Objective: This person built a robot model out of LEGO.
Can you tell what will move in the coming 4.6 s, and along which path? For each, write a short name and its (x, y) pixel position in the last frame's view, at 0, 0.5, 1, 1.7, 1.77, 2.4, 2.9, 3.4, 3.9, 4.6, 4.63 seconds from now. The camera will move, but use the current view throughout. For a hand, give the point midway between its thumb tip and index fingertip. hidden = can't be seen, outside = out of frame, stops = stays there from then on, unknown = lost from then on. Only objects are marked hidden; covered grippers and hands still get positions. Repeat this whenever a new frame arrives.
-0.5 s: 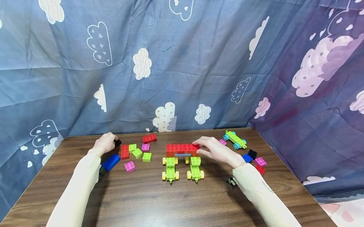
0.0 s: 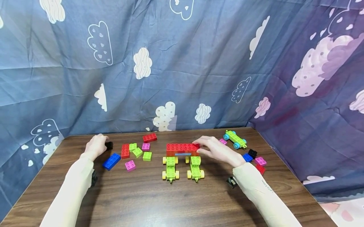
black square brick: (109, 146) (109, 147) (117, 140) (147, 142) (149, 142) (163, 143) (166, 144) stops
left hand: (111, 144) (113, 149) (122, 141) (152, 141) (154, 142) (168, 144) (172, 145) stops

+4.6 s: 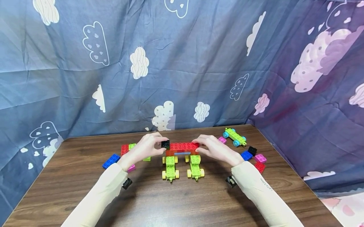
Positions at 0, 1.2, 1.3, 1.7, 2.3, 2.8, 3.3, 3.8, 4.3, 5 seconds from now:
black square brick: (252, 151) (252, 151) (252, 151) (252, 151) (252, 151) (252, 151) (252, 151) (254, 150) (254, 149) (246, 142)
right hand: (199, 147) (199, 147) (199, 147) (199, 147) (210, 142) (246, 143) (259, 150) (261, 148) (261, 149) (252, 141)

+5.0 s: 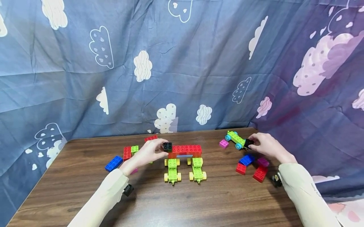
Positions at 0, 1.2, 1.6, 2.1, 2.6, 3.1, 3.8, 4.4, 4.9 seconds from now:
black square brick: (249, 144) (214, 144) (208, 143) (202, 145) stops
right hand: (255, 143) (221, 143) (214, 144) (208, 144) stops

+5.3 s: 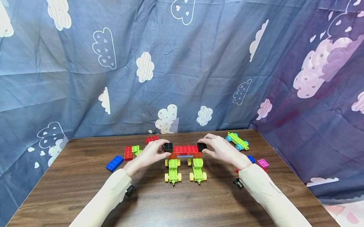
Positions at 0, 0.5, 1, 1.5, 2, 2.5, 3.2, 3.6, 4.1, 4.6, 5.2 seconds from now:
lime green square brick: hidden hidden (150, 159) (150, 159) (150, 159) (150, 161) (150, 161) (149, 156) (148, 148) (153, 140) (172, 137)
left hand: (176, 150) (174, 149) (166, 149) (158, 155) (157, 160) (157, 159) (156, 161) (154, 155) (153, 148) (158, 140) (177, 139)

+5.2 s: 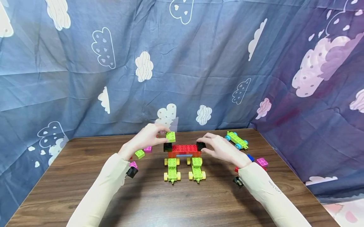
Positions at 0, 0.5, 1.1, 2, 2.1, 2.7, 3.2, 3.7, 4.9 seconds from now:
lime green square brick: (171, 136) (179, 142) (181, 145) stops
left hand: (176, 138) (183, 142) (185, 145) stops

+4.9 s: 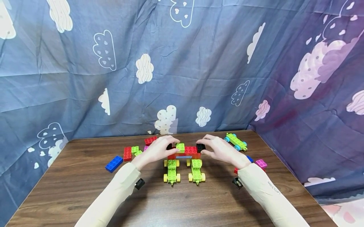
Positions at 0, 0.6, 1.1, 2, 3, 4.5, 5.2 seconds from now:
lime green square brick: (138, 153) (138, 153) (138, 153) (142, 159) (145, 159) (156, 138) (176, 138)
left hand: (185, 146) (167, 141) (149, 149) (149, 158) (151, 160) (160, 139) (180, 139)

